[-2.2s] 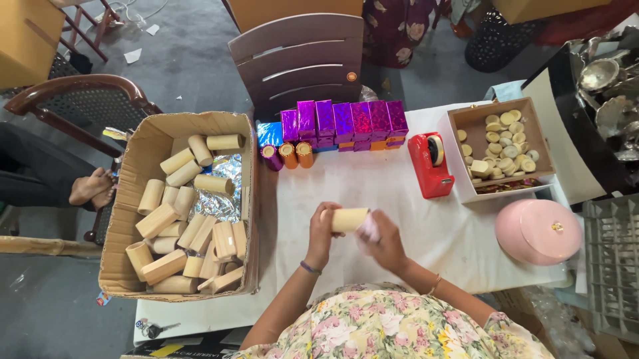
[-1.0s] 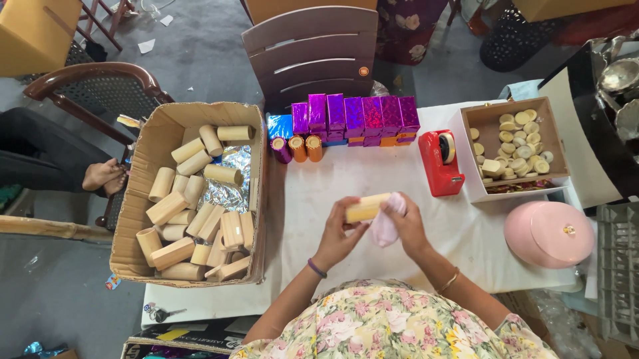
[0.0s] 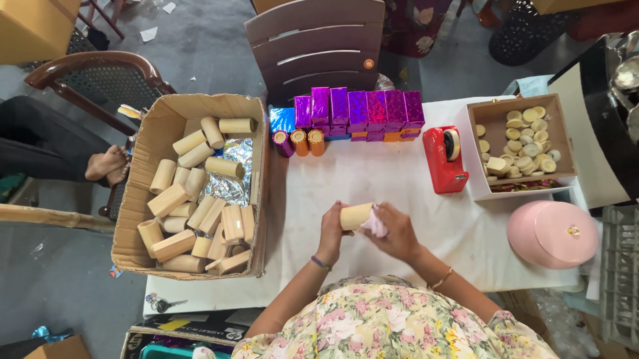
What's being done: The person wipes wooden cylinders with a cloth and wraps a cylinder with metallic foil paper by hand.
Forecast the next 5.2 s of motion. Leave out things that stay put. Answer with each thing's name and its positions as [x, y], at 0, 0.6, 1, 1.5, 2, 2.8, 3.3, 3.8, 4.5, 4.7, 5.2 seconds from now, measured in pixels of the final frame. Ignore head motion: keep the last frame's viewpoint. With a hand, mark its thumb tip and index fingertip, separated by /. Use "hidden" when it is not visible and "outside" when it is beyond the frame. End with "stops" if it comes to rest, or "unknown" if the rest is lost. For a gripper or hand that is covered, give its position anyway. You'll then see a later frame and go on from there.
pale wooden cylinder: [357, 215] [371, 221] [352, 188] [385, 216] [378, 214] [368, 210] [369, 211] [369, 212] [372, 208] [383, 207] [388, 213]
light pink cloth: [375, 222] [386, 217] [366, 214] [397, 215] [379, 205] [383, 218] [372, 214] [380, 212] [381, 209] [391, 215] [386, 228]
left hand: [338, 204]/[351, 210] [370, 220]/[375, 218] [353, 195]/[347, 177] [401, 226]/[379, 217] [375, 211]/[376, 196] [374, 205]/[370, 199] [364, 188]/[363, 185] [363, 191]/[359, 191] [369, 193]/[370, 197] [377, 196]/[379, 195] [391, 205]/[392, 194]
right hand: [361, 227]/[373, 211] [382, 201]/[383, 194] [364, 222]/[368, 190] [395, 192]/[387, 194] [380, 236]/[385, 194] [373, 240]/[376, 209] [375, 228]/[372, 195] [370, 232]/[373, 212] [372, 230]/[372, 208] [387, 227]/[372, 206] [406, 206]/[376, 210]

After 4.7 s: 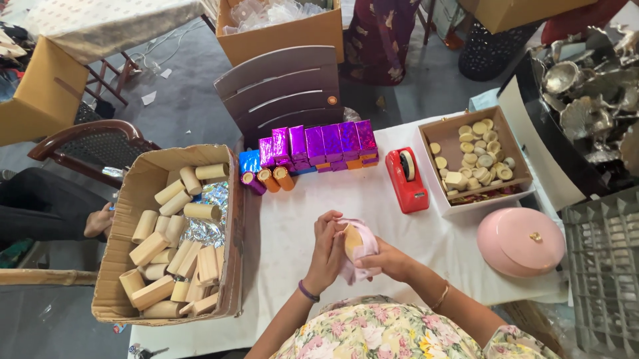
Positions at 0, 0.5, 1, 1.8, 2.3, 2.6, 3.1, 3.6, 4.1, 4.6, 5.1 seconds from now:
pale wooden cylinder: [352, 242] [358, 248] [388, 259] [372, 257] [353, 240] [367, 242] [362, 258] [363, 239] [367, 241] [357, 260] [356, 265]
light pink cloth: [363, 249] [362, 263] [366, 230] [363, 239] [373, 254] [380, 255] [363, 221] [382, 220] [394, 222] [377, 263] [357, 250]
left hand: [343, 233]/[346, 231] [354, 240]/[355, 230] [381, 267]/[385, 249] [377, 268]/[366, 243] [365, 251]/[346, 224] [375, 253]/[360, 224] [353, 239]/[350, 222] [367, 258]/[360, 236] [359, 248]/[350, 233] [336, 243]/[349, 265] [345, 249]/[345, 258]
right hand: [359, 262]/[346, 242] [378, 238]/[352, 245] [364, 262]/[360, 246] [372, 250]/[355, 246] [369, 247]/[353, 246] [375, 243]/[360, 240] [367, 234]/[364, 223] [383, 217]/[372, 221] [387, 229]/[380, 234] [370, 272]/[379, 267] [364, 277]/[359, 263]

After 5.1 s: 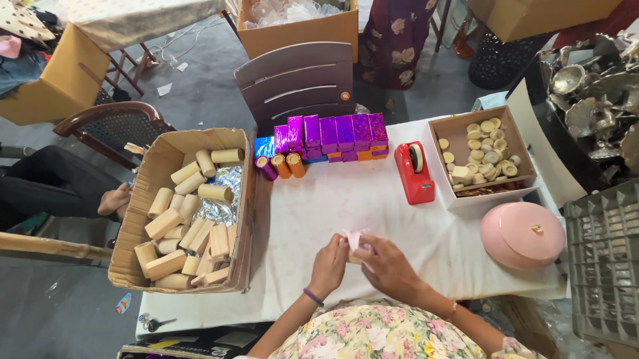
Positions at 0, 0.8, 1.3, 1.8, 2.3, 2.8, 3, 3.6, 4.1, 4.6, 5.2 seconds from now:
pale wooden cylinder: [354, 256] [347, 257] [349, 257] [357, 254] [350, 236] [336, 235] [346, 229] [343, 226] [344, 240] [346, 234] [348, 235]
light pink cloth: [356, 240] [357, 252] [359, 252] [359, 239] [371, 213] [359, 232] [363, 228] [368, 229] [361, 244] [368, 236] [370, 235]
left hand: [344, 240]/[344, 250] [340, 244]/[342, 241] [334, 237]/[340, 241] [337, 243]/[341, 236] [335, 225]/[340, 229] [314, 218]/[323, 227] [338, 220]/[335, 217] [337, 224]/[331, 220] [326, 224]/[335, 239] [328, 228]/[332, 235] [328, 227]/[336, 232]
right hand: [361, 267]/[358, 252] [350, 261]/[348, 241] [347, 278]/[344, 244] [362, 258]/[344, 241] [360, 234]/[361, 214] [358, 256]/[354, 241] [363, 229]/[357, 224] [361, 231]/[364, 228] [347, 257]/[360, 249] [357, 245]/[363, 235] [356, 248]/[372, 241]

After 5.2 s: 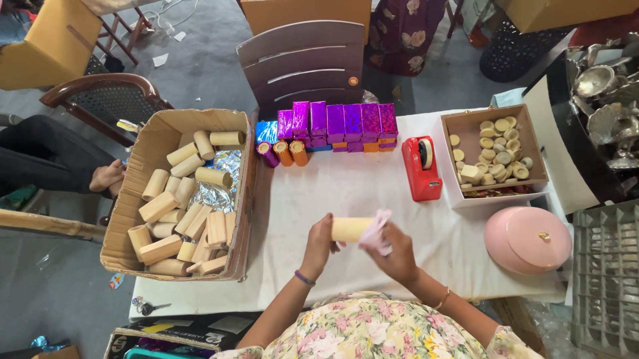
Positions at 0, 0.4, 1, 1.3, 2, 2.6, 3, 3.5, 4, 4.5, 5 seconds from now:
pale wooden cylinder: [352, 229] [362, 222] [359, 224] [356, 224] [355, 227] [346, 218] [361, 231] [327, 203] [333, 203] [344, 213] [350, 218]
light pink cloth: [377, 232] [387, 212] [382, 212] [380, 216] [376, 216] [370, 208] [370, 199] [339, 195] [346, 216] [357, 210] [359, 209]
left hand: [333, 220]/[341, 225] [361, 238]/[353, 214] [359, 231]/[357, 220] [362, 228]/[358, 214] [363, 236]/[354, 215] [348, 221]/[343, 214] [354, 225]/[359, 211] [326, 208]/[326, 200] [328, 202]/[330, 206] [349, 214]/[349, 206] [350, 213]/[352, 211]
right hand: [362, 245]/[379, 239] [385, 205]/[378, 203] [380, 213]/[377, 211] [372, 220]/[378, 218] [372, 212]/[367, 211] [361, 213]/[365, 209] [367, 197]/[361, 201] [339, 218]/[346, 181] [340, 248]/[344, 211] [353, 238]/[357, 205] [355, 239]/[358, 205]

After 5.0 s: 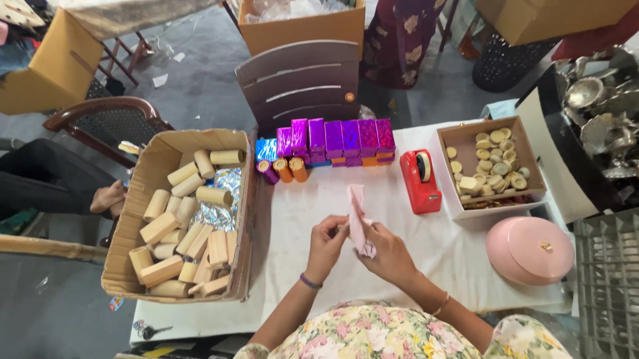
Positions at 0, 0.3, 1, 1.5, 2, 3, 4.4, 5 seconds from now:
pale wooden cylinder: [350, 231] [355, 235] [351, 239] hidden hidden [381, 242] [361, 233] [350, 228]
light pink cloth: [358, 221] [366, 221] [357, 218] [358, 219] [358, 229] [360, 221] [371, 237] [363, 242]
left hand: [349, 226]/[352, 223] [345, 225]/[352, 224] [351, 226]/[354, 222] [350, 226]/[354, 224] [349, 232]/[350, 232] [381, 261]/[380, 255] [362, 232]/[357, 232] [353, 227]/[350, 230]
right hand: [356, 251]/[357, 217] [358, 253]/[352, 228] [350, 255]/[354, 214] [356, 251]/[357, 214] [354, 262]/[357, 216] [386, 216]/[369, 224] [353, 262]/[357, 229] [352, 288]/[366, 220]

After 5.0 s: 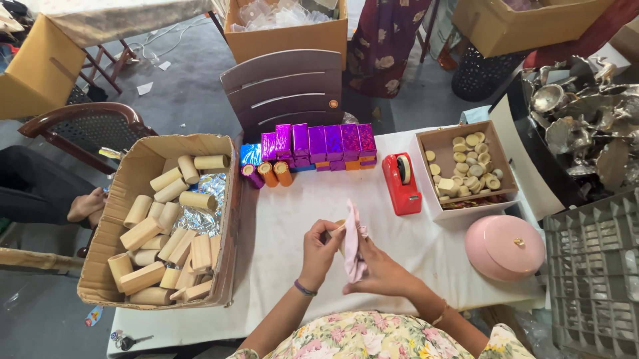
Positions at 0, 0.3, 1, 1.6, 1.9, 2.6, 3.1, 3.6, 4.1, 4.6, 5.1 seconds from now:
pale wooden cylinder: [340, 229] [344, 233] [349, 223] [355, 230] [358, 233] [351, 234] [345, 235] [349, 243] [356, 249] stops
light pink cloth: [353, 243] [356, 233] [365, 232] [358, 233] [372, 248] [347, 239] [365, 247] [367, 246] stops
left hand: [343, 229]/[341, 232] [342, 226]/[341, 230] [348, 227]/[348, 224] [352, 232]/[350, 237] [352, 229]/[347, 231] [334, 219]/[334, 227] [334, 220]/[333, 226] [340, 225]/[338, 230] [340, 232]/[351, 230] [340, 234]/[345, 235] [343, 238]/[349, 240]
right hand: [344, 289]/[356, 221] [351, 261]/[355, 223] [356, 252]/[364, 217] [349, 256]/[357, 216] [380, 230]/[359, 232] [347, 262]/[349, 227] [348, 260]/[344, 241] [355, 263]/[351, 248] [361, 264]/[349, 255] [364, 266]/[351, 254] [352, 273]/[348, 251]

